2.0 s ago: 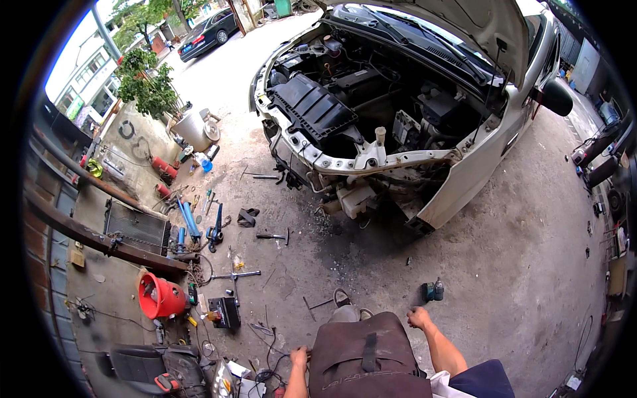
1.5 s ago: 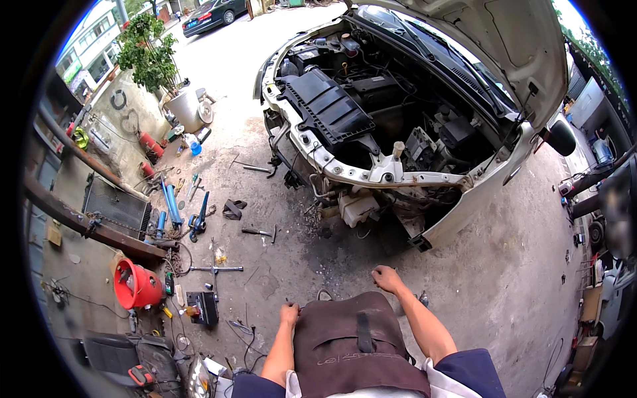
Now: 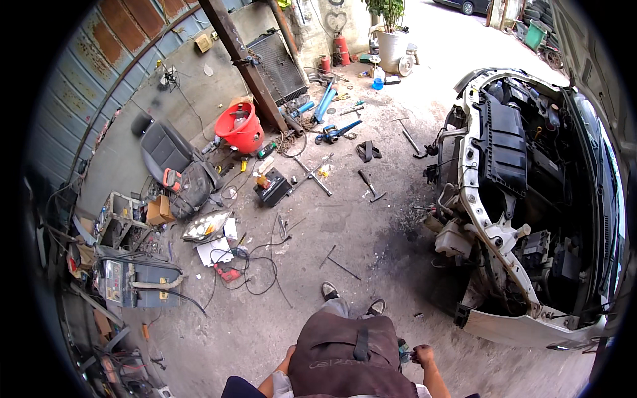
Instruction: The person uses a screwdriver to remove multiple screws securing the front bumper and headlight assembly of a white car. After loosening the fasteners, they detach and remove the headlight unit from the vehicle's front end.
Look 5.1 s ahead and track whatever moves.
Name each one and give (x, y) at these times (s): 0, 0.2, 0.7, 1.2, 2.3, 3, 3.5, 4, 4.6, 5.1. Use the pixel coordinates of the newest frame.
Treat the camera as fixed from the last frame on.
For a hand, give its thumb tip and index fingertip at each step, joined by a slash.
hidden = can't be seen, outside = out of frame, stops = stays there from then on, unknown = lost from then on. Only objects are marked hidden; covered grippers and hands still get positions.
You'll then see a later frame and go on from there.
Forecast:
dark gray webbing strap: (368, 151) (368, 151) (368, 151) (368, 151) (368, 151) (368, 151) (370, 153) (384, 151) (408, 134) (423, 166)
left hand: (301, 351)/(298, 351) (301, 330)/(298, 331) (304, 285)/(305, 288) (291, 273)/(291, 274) (362, 168)/(360, 168) (373, 167)/(374, 170) (366, 156)/(358, 158) (382, 158)/(381, 161) (403, 146)/(401, 144) (411, 168)/(416, 176)
right hand: (416, 348)/(413, 349) (410, 329)/(408, 331) (400, 315)/(399, 318) (459, 219)/(465, 220) (486, 223)/(508, 219) (465, 208)/(487, 206) (472, 221)/(496, 222) (479, 229)/(503, 233) (458, 194)/(480, 191) (404, 179)/(415, 177)

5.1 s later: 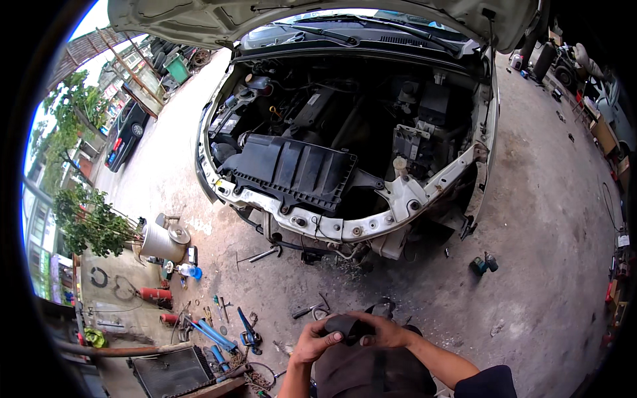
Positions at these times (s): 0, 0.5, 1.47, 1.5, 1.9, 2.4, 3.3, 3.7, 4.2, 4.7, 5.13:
dark gray webbing strap: (344, 327) (389, 285) (388, 233) (386, 237) (404, 224) (426, 203) (381, 229) (387, 233) (376, 236) (362, 236) (340, 226)
left hand: (342, 334)/(347, 323) (333, 264)/(338, 261) (344, 247)/(339, 244) (347, 246)/(340, 243) (346, 234)/(339, 228) (335, 254)/(334, 248) (346, 238)/(349, 231) (348, 238)/(354, 237) (341, 235)/(345, 230) (338, 236)/(342, 231) (322, 247)/(333, 245)
right hand: (357, 345)/(344, 319) (390, 294)/(388, 284) (368, 219)/(375, 217) (365, 220)/(374, 218) (363, 213)/(371, 213) (378, 180)/(388, 181) (361, 196)/(369, 196) (366, 189)/(377, 188) (362, 199)/(366, 193) (366, 234)/(385, 219) (349, 216)/(360, 217)

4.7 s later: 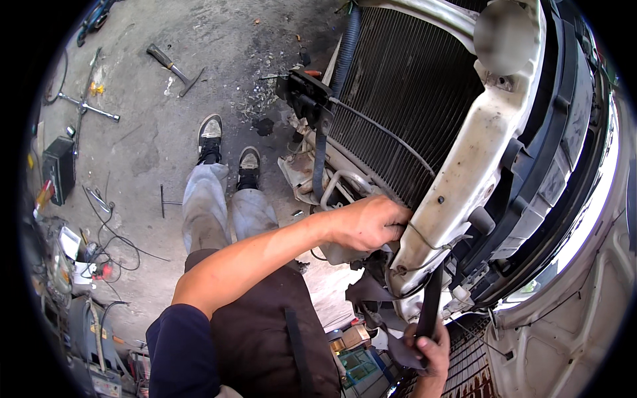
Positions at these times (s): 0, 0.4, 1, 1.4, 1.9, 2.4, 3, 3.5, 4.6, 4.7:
dark gray webbing strap: (418, 328) (448, 318) (419, 296) (427, 298) (401, 273) (401, 265) (394, 266) (355, 245) (364, 243) (367, 254)
left hand: (398, 233)/(402, 227) (379, 212)/(376, 219) (359, 283)/(333, 286) (387, 266)/(359, 263) (353, 320)/(335, 293) (346, 259)/(346, 235) (342, 275)/(337, 241) (312, 239)/(304, 217) (364, 259)/(359, 255) (366, 278)/(362, 281)
right hand: (422, 340)/(420, 311) (459, 332)/(438, 300) (477, 292)/(465, 268) (450, 309)/(441, 295) (400, 278)/(397, 264) (385, 304)/(388, 293) (392, 292)/(395, 278) (437, 275)/(428, 262) (437, 253)/(430, 252) (442, 244)/(436, 240)

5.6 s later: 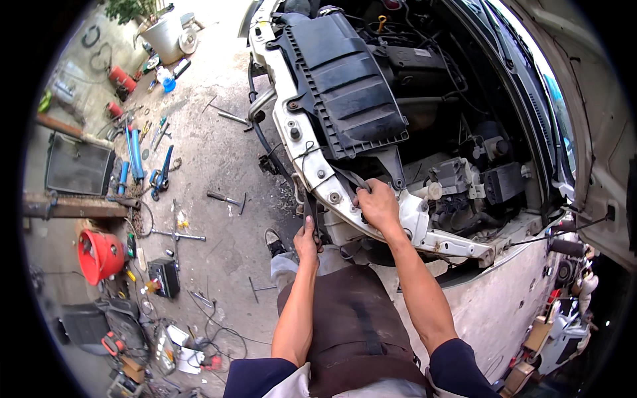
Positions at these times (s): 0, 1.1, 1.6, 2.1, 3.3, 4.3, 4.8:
dark gray webbing strap: (350, 182) (322, 211) (314, 215) (307, 212) (310, 200) (308, 198) (310, 209)
left hand: (308, 217)/(315, 232) (318, 218)/(324, 227) (306, 223)/(312, 233) (305, 223)/(310, 234) (310, 215)/(313, 219) (312, 213)/(311, 214) (304, 220)/(303, 222)
right hand: (363, 189)/(364, 189) (350, 190)/(347, 193) (343, 189)/(355, 181) (343, 181)/(344, 179) (336, 181)/(342, 170) (339, 193)/(347, 174) (339, 178)/(339, 174)

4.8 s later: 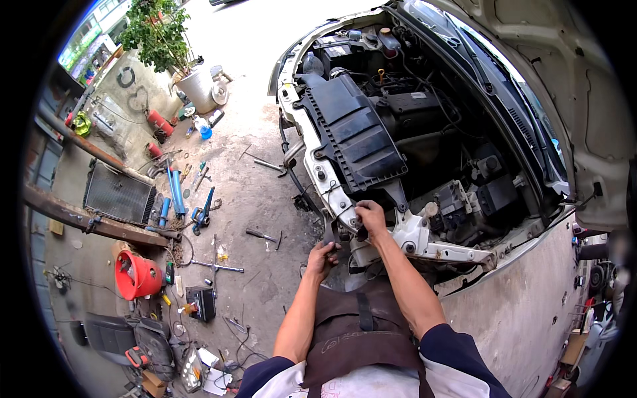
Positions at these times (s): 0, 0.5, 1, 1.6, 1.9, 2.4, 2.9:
dark gray webbing strap: (336, 233) (352, 221) (349, 222) (350, 224) (349, 224) (356, 216) (358, 218)
left hand: (332, 242)/(331, 244) (345, 237)/(344, 237) (338, 235)/(337, 234) (353, 235)/(347, 233) (354, 236)/(343, 232) (360, 231)/(348, 223) (351, 230)/(328, 225)
right hand: (357, 207)/(358, 205) (356, 243)/(355, 235) (358, 243)/(356, 238) (356, 242)/(357, 224) (359, 247)/(359, 227) (367, 223)/(366, 217) (365, 213)/(363, 212)

